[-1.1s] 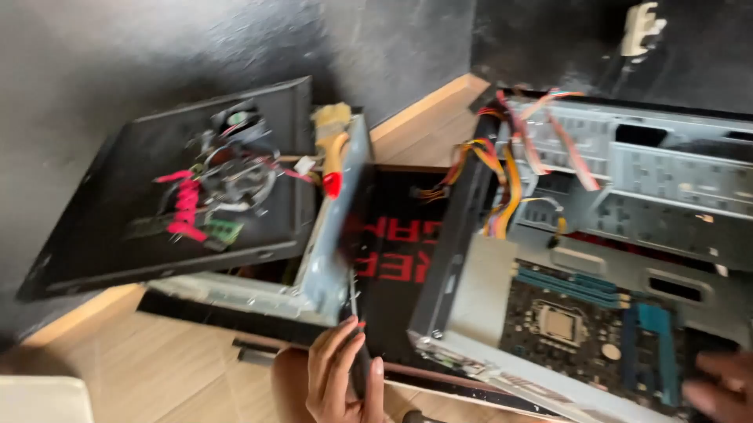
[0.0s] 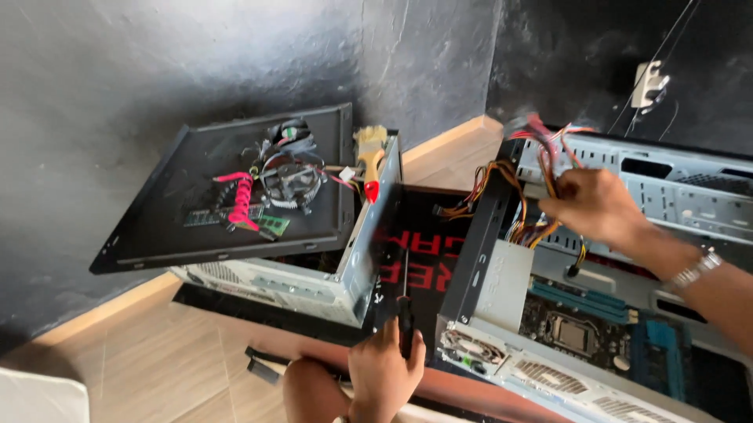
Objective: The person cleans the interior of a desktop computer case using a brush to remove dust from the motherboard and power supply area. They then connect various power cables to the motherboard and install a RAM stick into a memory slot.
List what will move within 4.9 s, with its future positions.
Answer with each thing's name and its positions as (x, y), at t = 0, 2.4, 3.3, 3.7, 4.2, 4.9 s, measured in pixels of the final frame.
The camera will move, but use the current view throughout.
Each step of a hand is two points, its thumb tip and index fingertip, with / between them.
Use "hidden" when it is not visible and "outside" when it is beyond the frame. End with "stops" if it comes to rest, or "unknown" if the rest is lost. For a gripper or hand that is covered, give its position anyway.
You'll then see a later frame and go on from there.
wooden brush with red handle tip: (372, 162) (372, 162) (457, 75) (726, 146) outside outside
24-pin power connector with multicolored wires: (529, 127) (603, 286) (589, 253) (585, 188) (653, 186) (659, 229)
left hand: (415, 332)/(399, 305) (597, 220)/(599, 226) (617, 276)/(616, 256) (588, 210)/(590, 197) (610, 226)/(601, 217) (598, 250)/(595, 248)
right hand: (546, 204)/(557, 212) (480, 185)/(438, 172) (487, 109)/(424, 73) (740, 135)/(737, 119) (683, 226)/(676, 215) (699, 243)/(665, 226)

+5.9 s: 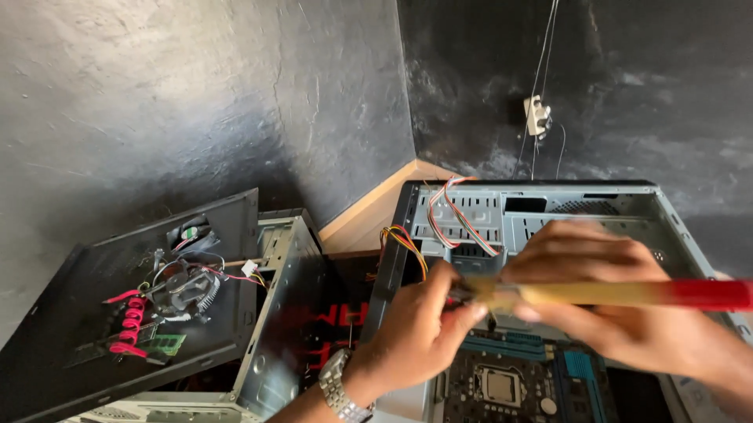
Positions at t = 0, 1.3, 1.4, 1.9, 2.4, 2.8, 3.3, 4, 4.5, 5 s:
wooden brush with red handle tip: (594, 294) (572, 324) (557, 298) (592, 271) (590, 303) (530, 342) (501, 369) (492, 262) (571, 214) (562, 222)
24-pin power connector with multicolored wires: (461, 294) (449, 292) (462, 288) (464, 302) (428, 259) (410, 245) (393, 246) (386, 323) (433, 288) (504, 292)
left hand: (478, 303)/(460, 295) (475, 304)/(466, 295) (476, 307)/(465, 293) (476, 307)/(457, 303) (447, 270)/(444, 259) (421, 254)/(438, 237) (404, 255)/(419, 263) (412, 322)/(398, 332) (417, 280)/(439, 282) (494, 289)/(512, 281)
right hand: (518, 303)/(508, 284) (505, 313)/(499, 292) (504, 303)/(502, 283) (515, 289)/(513, 267) (515, 287)/(518, 278) (475, 328)/(467, 299) (441, 330)/(438, 319) (453, 281)/(452, 286) (608, 221)/(602, 233) (559, 234)/(596, 243)

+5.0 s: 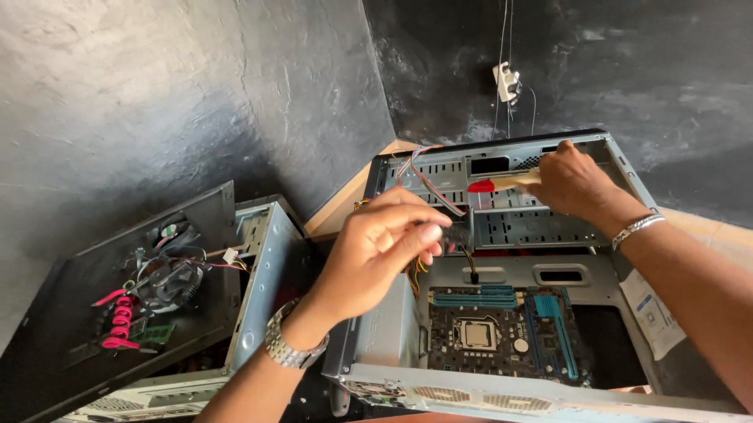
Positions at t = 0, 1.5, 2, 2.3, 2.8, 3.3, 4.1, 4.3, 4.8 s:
24-pin power connector with multicolored wires: (445, 235) (457, 160) (483, 196) (457, 251) (473, 246) (469, 246) (475, 251) stops
left hand: (435, 234)/(452, 226) (440, 158)/(449, 158) (471, 192)/(474, 179) (438, 164)/(457, 173) (434, 267)/(439, 282) (433, 256)/(443, 261) (436, 259)/(454, 266) (434, 261)/(448, 268) (447, 261)/(447, 267)
right hand: (519, 192)/(553, 195) (464, 183)/(454, 201) (500, 183)/(470, 202) (463, 258)/(483, 249) (516, 271)/(509, 278) (499, 264)/(503, 275) (508, 269)/(503, 277) (510, 271)/(512, 281) (497, 275)/(490, 270)

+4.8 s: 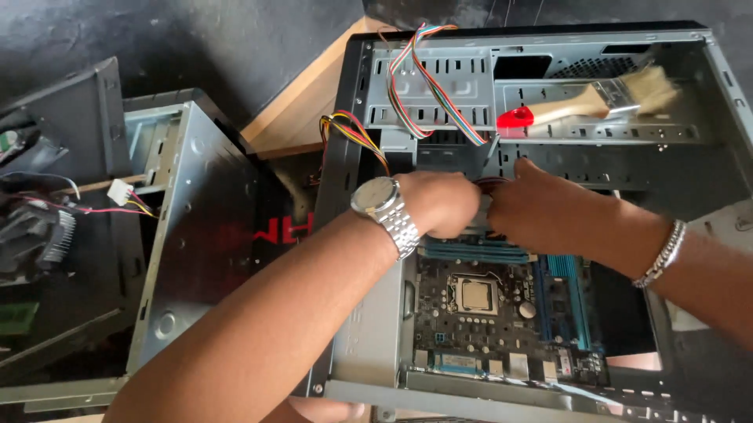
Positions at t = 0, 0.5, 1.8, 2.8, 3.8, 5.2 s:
24-pin power connector with multicolored wires: (488, 200) (485, 203) (511, 231) hidden (512, 239) (512, 239)
4-pin power connector with yellow and black wires: hidden hidden hidden (513, 207) (503, 231) (565, 132)
left hand: (450, 211)/(450, 219) (453, 217)/(438, 226) (424, 192)/(434, 211) (474, 147)/(456, 169) (427, 195)/(447, 186) (633, 142)/(651, 95)
right hand: (507, 228)/(499, 221) (496, 227)/(495, 228) (545, 201)/(499, 214) (539, 236)/(517, 235) (517, 320)/(537, 322) (594, 134)/(543, 134)

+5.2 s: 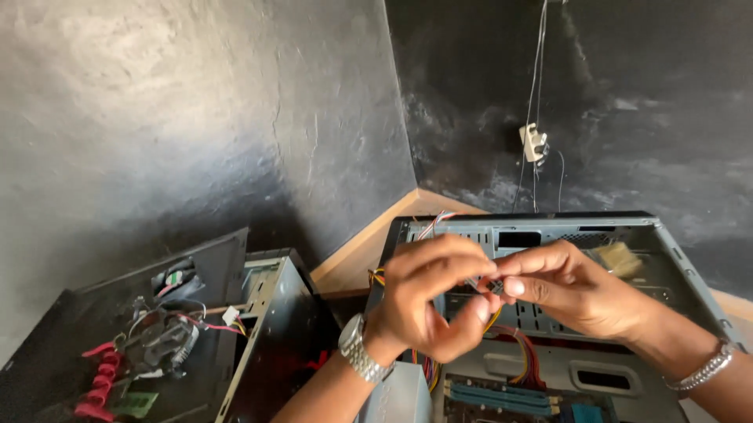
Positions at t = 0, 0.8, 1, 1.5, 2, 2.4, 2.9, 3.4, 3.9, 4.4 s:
4-pin power connector with yellow and black wires: (495, 286) (510, 297) (500, 304) (460, 391) outside outside outside outside outside outside
left hand: (481, 291)/(491, 271) (511, 289)/(499, 294) (490, 252)/(486, 265) (464, 244)/(470, 251) (464, 255)/(458, 258) (471, 262)/(463, 256) (476, 263)/(465, 256) (471, 261)/(459, 259) (470, 262)/(461, 262) (475, 302)/(470, 316)
right hand: (509, 287)/(482, 286) (515, 301)/(491, 296) (515, 305)/(489, 301) (470, 386)/(453, 394) outside outside outside outside outside outside

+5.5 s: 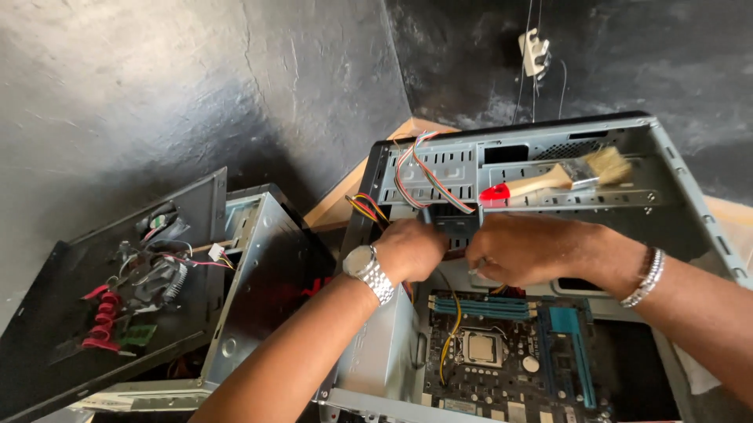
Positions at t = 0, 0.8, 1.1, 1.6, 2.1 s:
left hand: (436, 262)/(427, 244) (426, 263)/(436, 255) (409, 256)/(419, 265) (423, 255)/(425, 266) (421, 239)/(424, 247)
right hand: (479, 269)/(478, 271) (441, 294)/(451, 298) (422, 302)/(449, 312) (421, 318)/(434, 315) (424, 287)/(453, 296)

